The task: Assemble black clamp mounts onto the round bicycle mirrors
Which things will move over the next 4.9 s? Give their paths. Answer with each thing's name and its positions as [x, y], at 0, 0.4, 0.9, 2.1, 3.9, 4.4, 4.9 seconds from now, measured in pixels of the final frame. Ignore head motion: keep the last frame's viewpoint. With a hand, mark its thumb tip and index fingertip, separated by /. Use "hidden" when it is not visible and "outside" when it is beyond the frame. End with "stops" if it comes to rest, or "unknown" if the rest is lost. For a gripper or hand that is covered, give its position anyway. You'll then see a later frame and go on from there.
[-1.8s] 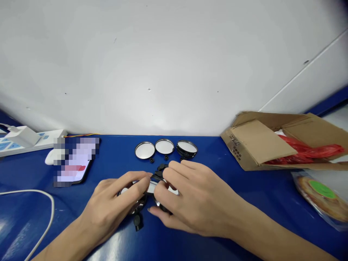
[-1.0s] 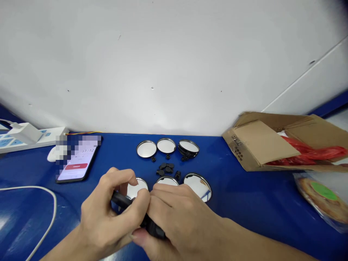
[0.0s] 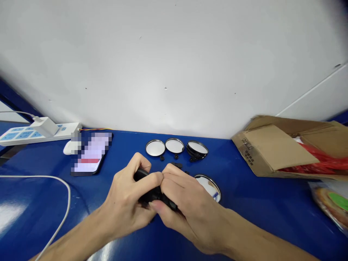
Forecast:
round bicycle mirror: [144, 183] [133, 171] [140, 176] [146, 179] [176, 144] stops
black clamp mount: [169, 202] [209, 157] [192, 163] hidden hidden hidden hidden
black clamp mount: hidden [213, 212] [213, 212] [213, 212] [213, 212] [213, 212] [205, 214]
left hand: [148, 191]/[162, 186] [146, 168]/[148, 166] [150, 172]/[157, 172] [158, 175]/[152, 166] unknown
right hand: [150, 200]/[165, 214] [199, 158]/[208, 176] [190, 163]/[192, 169] [157, 194]/[158, 183] [181, 156]/[179, 155] [196, 175]/[204, 173] [203, 215]/[207, 188]

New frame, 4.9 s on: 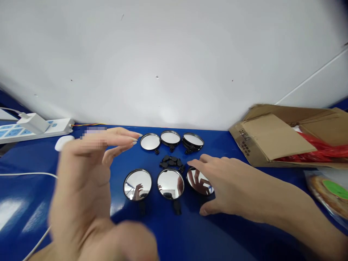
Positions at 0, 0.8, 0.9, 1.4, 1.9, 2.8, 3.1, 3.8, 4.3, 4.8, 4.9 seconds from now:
round bicycle mirror: [200, 181] [177, 176] [165, 181] [139, 184] [152, 211] [146, 188] [145, 185] [148, 184] [150, 181] [171, 136] [171, 136]
black clamp mount: [196, 205] [179, 209] [167, 227] [162, 197] [177, 225] [196, 163] [196, 165] hidden hidden hidden hidden
left hand: [146, 189]/[128, 146] [161, 195]/[169, 175] [161, 197]/[171, 184] [144, 186]/[159, 174] [160, 211]/[169, 206] [149, 185]/[164, 176] [149, 184]/[163, 174] [152, 180]/[160, 166] [156, 181]/[159, 160] [148, 171]/[140, 140] [148, 171]/[143, 142]
right hand: [197, 205]/[200, 180] [174, 218]/[169, 144] [162, 238]/[163, 136] [151, 194]/[159, 184] [164, 225]/[170, 224] [186, 159]/[187, 159] [186, 159]/[187, 161] [167, 186]/[161, 186] [174, 181]/[169, 182] [186, 142]/[178, 143] [183, 142]/[176, 143]

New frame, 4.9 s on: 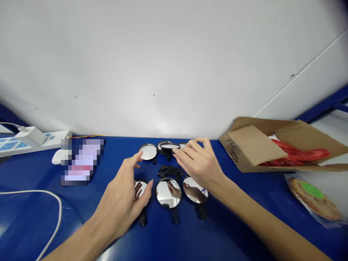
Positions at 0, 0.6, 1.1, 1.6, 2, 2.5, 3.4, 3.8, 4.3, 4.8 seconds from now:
round bicycle mirror: [195, 190] [195, 190] [195, 190] [197, 188] [201, 186] [168, 218] [153, 208] [158, 218] [161, 221] [162, 221]
black clamp mount: [201, 212] [201, 212] [201, 212] [203, 213] hidden hidden [179, 212] [179, 222] [185, 236] [192, 223]
left hand: [148, 180]/[143, 152] [148, 180]/[151, 162] [149, 184]/[151, 179] [153, 190]/[152, 187] [151, 185]/[155, 176] [153, 207]/[170, 204] [153, 212]/[170, 193] [157, 220]/[174, 205] [170, 238]/[173, 235] [169, 238]/[178, 236]
right hand: [179, 151]/[173, 153] [172, 153]/[169, 152] [188, 176]/[196, 181] [190, 196]/[192, 178] [197, 197]/[194, 179] [169, 243]/[172, 201] [170, 215]/[173, 221] [167, 225]/[174, 227] [174, 246]/[178, 251] [184, 223]/[203, 239]

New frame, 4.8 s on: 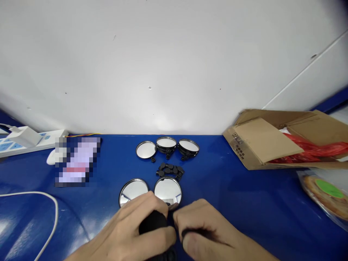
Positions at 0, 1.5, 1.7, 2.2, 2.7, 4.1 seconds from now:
round bicycle mirror: [154, 233] [143, 204] [144, 201] [147, 206] [136, 193] [142, 149]
left hand: [164, 249]/[176, 244] [151, 200]/[160, 187] [154, 198]/[160, 183] [161, 205]/[163, 184] [142, 189]/[148, 167] [143, 184]/[137, 157]
right hand: [179, 238]/[204, 251] [192, 179]/[183, 163] [181, 187]/[173, 177] [163, 215]/[165, 215] [152, 188]/[151, 193] [158, 166]/[151, 159]

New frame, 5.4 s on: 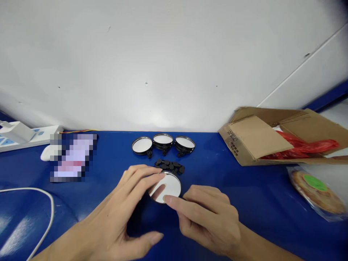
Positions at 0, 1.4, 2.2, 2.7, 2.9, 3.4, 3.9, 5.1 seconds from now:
round bicycle mirror: [165, 187] [144, 230] [140, 212] [140, 213] [139, 211] [140, 213] [144, 147] [141, 144]
black clamp mount: hidden [173, 247] [183, 192] hidden hidden hidden hidden hidden
left hand: [156, 226]/[165, 180] [154, 241]/[165, 250] [148, 206]/[159, 190] [149, 206]/[160, 192] [148, 207]/[159, 191] [149, 215]/[163, 196] [138, 182]/[131, 154] [143, 202]/[150, 219]
right hand: [181, 204]/[166, 202] outside [172, 182]/[160, 170] [168, 208]/[159, 189] [166, 208]/[161, 204] [172, 224]/[158, 220] [157, 156]/[155, 162] [150, 152]/[150, 158]

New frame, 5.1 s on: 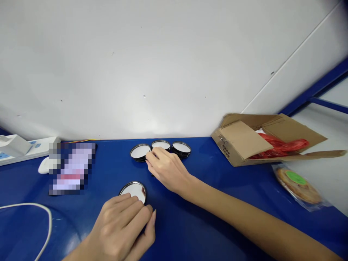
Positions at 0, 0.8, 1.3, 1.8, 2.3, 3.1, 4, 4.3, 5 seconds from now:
round bicycle mirror: [133, 194] [136, 196] [138, 198] [139, 208] [147, 197] [149, 218] [147, 200] [150, 203] [151, 211]
black clamp mount: hidden hidden [142, 226] [141, 236] [169, 204] [173, 225] [173, 192] hidden hidden
left hand: [148, 206]/[155, 221] [144, 193]/[148, 202] [148, 190]/[136, 191] [154, 185]/[143, 191] [152, 179]/[151, 177] [173, 243]/[160, 230] [156, 200]/[160, 185] [159, 203]/[162, 189] [159, 213]/[164, 198]
right hand: [150, 159]/[150, 164] [160, 166]/[158, 169] [175, 177]/[165, 170] [171, 189]/[163, 179] [161, 207]/[169, 203] [164, 243]/[166, 244] [169, 194]/[161, 185] [168, 205]/[165, 204] [169, 215]/[166, 219]

